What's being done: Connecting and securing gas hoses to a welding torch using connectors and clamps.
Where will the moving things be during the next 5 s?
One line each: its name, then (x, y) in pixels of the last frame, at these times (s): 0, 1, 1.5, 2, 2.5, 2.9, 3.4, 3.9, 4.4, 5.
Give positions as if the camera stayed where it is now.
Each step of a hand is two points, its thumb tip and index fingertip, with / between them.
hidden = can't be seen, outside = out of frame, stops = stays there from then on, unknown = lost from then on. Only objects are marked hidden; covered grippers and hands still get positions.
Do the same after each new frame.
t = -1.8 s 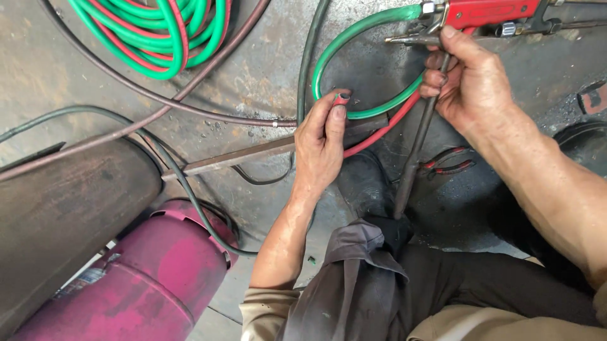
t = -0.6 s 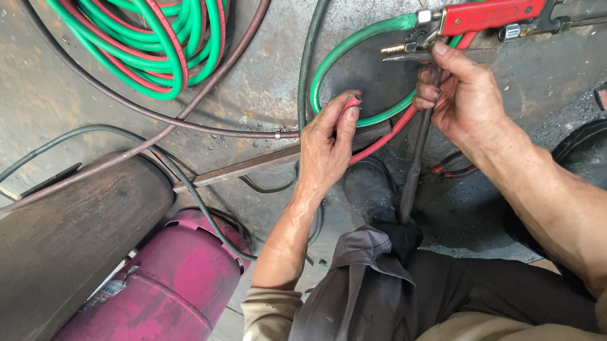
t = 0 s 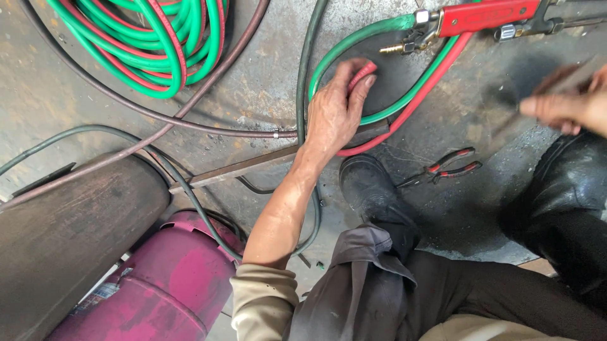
red gas hose: (375, 143) (327, 177) (343, 167) (274, 169) (280, 186) (286, 188) (275, 186) (272, 173) (289, 191) (330, 160)
metal chipping hammer: (526, 112) (579, 126) stops
brown rubber hose: (213, 131) (213, 131) (213, 131) (213, 131) (213, 131) (218, 139) (220, 162) (209, 148) (219, 140) (219, 140)
thin metal hose clamp: (275, 135) (275, 135) (275, 135) (275, 135) (275, 135) (270, 147) (262, 165) (287, 166) hidden hidden
left hand: (370, 79)/(364, 62) (259, 173)/(273, 153) (284, 161)/(286, 139) (203, 201)/(201, 176) (232, 205)/(241, 181) (230, 201)/(247, 177) (236, 175)/(246, 160) (232, 165)/(236, 166) (225, 215)/(238, 177) (309, 149)/(306, 134)

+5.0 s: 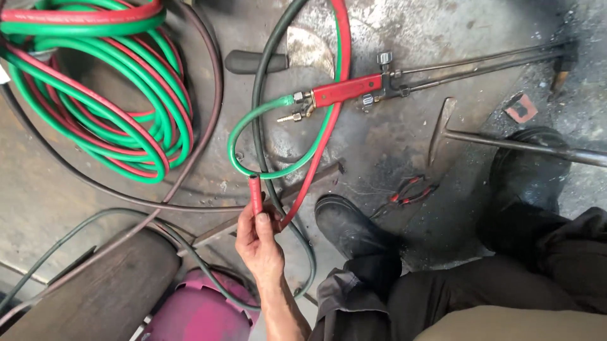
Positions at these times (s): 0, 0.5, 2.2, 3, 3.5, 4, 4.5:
red-handled gas torch: (347, 91) (347, 91) (347, 91) (347, 91) (347, 91) (347, 91) (333, 90)
red gas hose: (285, 220) (286, 207) (281, 214) (293, 225) (295, 228) (246, 243) (242, 233)
shiny screw hose clamp: hidden hidden (363, 22) (316, 181) (311, 196) hidden hidden
left hand: (263, 215)/(260, 202) (266, 217)/(267, 201) (280, 228)/(281, 215) (295, 240)/(289, 222) (302, 239)/(292, 222) (259, 242)/(242, 233) (237, 248)/(233, 228)

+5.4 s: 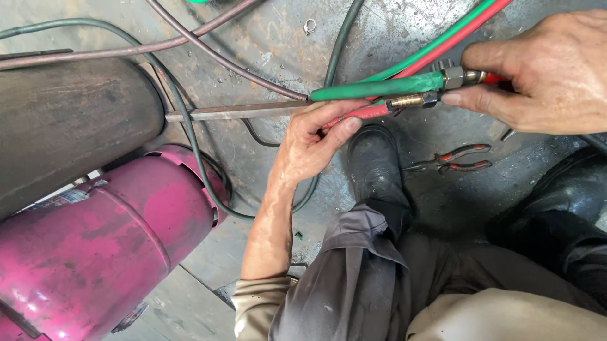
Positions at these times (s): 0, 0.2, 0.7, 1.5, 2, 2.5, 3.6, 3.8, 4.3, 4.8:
red-handled gas torch: (493, 78) (500, 80) (515, 93) (557, 156) outside (591, 156) (564, 189) (552, 186) (576, 166) (553, 177)
red gas hose: (360, 113) (365, 112) (383, 124) (424, 153) (427, 106) (448, 152) (458, 165) (458, 172) (497, 153) (508, 135)
green gas hose: (370, 89) (370, 89) (379, 100) (415, 121) (445, 80) (435, 132) (410, 143) (405, 131) (415, 124) (417, 154)
shiny screw hose clamp: hidden hidden hidden hidden hidden hidden (403, 67) (413, 61) (442, 44) (523, 119)
left hand: (358, 124)/(363, 103) (360, 124)/(365, 103) (374, 138)/(379, 112) (415, 159)/(430, 141) (338, 137)/(330, 102) (423, 159)/(429, 143) (457, 177)/(464, 143) (440, 163)/(424, 150) (495, 162)/(505, 131) (482, 167)/(488, 170)
right hand: (457, 105)/(476, 79) (459, 107)/(478, 81) (474, 122)/(486, 94) (500, 171)/(528, 152) (544, 136)/(561, 125) (542, 169)/(549, 151) (511, 200)/(517, 181) (500, 201)/(493, 187) (532, 187)/(548, 172) (570, 192)/(589, 155)

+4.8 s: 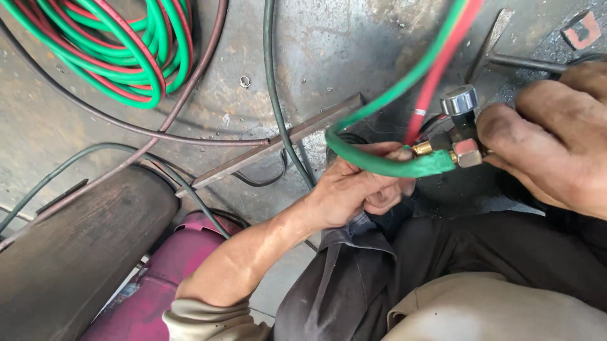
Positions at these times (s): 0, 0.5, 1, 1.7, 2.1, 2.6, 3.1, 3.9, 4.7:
red-handled gas torch: (479, 147) (500, 149) (474, 137) (488, 158) (435, 105) (203, 91) (219, 179) (316, 276) (261, 274)
red gas hose: (414, 131) (411, 177) (403, 147) (411, 188) (260, 164) (58, 33) (101, 91) (410, 200) (439, 146)
green gas hose: (365, 161) (356, 135) (351, 144) (350, 130) (277, 110) (102, 14) (165, 124) (376, 264) (350, 182)
shiny screw hose clamp: (419, 112) (341, 49) (347, 60) (334, 50) (262, 36) hidden hidden hidden hidden
left hand: (401, 169)/(413, 166) (418, 181)/(402, 148) (397, 167)/(413, 148) (406, 186)/(379, 170) (343, 159)/(311, 142) (234, 101)/(189, 65) (234, 187)/(215, 161) (344, 299)/(313, 277) (299, 283)/(269, 263)
right hand: (504, 154)/(493, 121) (466, 181)/(457, 161) (485, 156)/(482, 112) (455, 189)/(444, 181) (381, 151)/(392, 113) (178, 76)/(187, 75) (151, 86)/(60, 37) (430, 212)/(420, 189) (414, 238)/(419, 236)

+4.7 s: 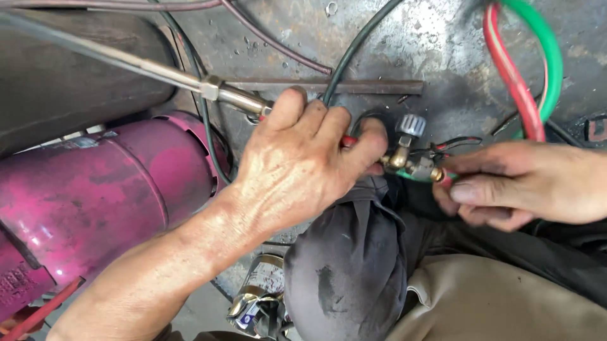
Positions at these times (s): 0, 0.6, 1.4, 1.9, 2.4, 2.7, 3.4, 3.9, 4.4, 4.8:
red-handled gas torch: (343, 141) (391, 166) (354, 142) (397, 154) (378, 159) (385, 167) (355, 130) (369, 113) (419, 55) hidden
red gas hose: (529, 118) (472, 152) (466, 174) (480, 154) (484, 150) (487, 165) (453, 101) (471, 120) (534, 121) hidden
green gas hose: (550, 57) (469, 172) (559, 65) (469, 167) (463, 166) (459, 171) (439, 122) (444, 124) (523, 119) hidden
left hand: (376, 165)/(362, 132) (427, 182)/(391, 171) (387, 157)/(362, 133) (426, 174)/(390, 163) (409, 186)/(375, 155) (410, 188)/(373, 161) (380, 151)/(347, 126) (383, 130)/(367, 104) (419, 72)/(433, 32) unknown
right hand: (456, 191)/(450, 197) (482, 170)/(495, 138) (470, 195)/(480, 183) (516, 164)/(521, 134) (512, 169)/(500, 125) (498, 188)/(501, 153) (484, 141)/(481, 76) (482, 146)/(500, 103) (511, 155)/(528, 100) unknown

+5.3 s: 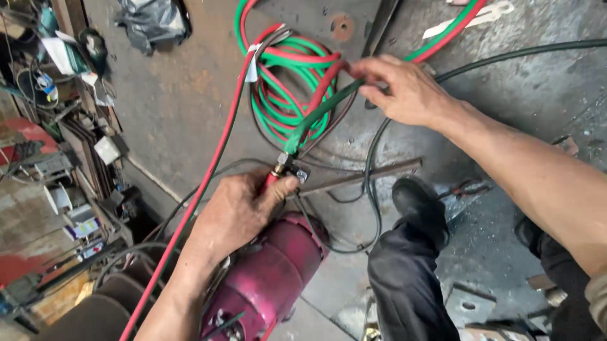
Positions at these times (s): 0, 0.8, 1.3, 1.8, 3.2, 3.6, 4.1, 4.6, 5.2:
red-handled gas torch: (269, 182) outside outside outside outside outside outside outside outside
red gas hose: (324, 85) (356, 332) outside (497, 319) outside outside (449, 320) outside outside
green gas hose: (322, 109) (352, 316) (448, 309) (463, 325) (473, 323) outside (430, 305) outside outside
left hand: (294, 184)/(278, 184) outside outside outside outside outside outside outside outside
right hand: (368, 103)/(362, 71) (370, 282)/(350, 291) (486, 310)/(468, 332) (477, 308)/outside (516, 267)/(463, 269) (472, 287)/(452, 295) (446, 299)/(465, 275) outside outside

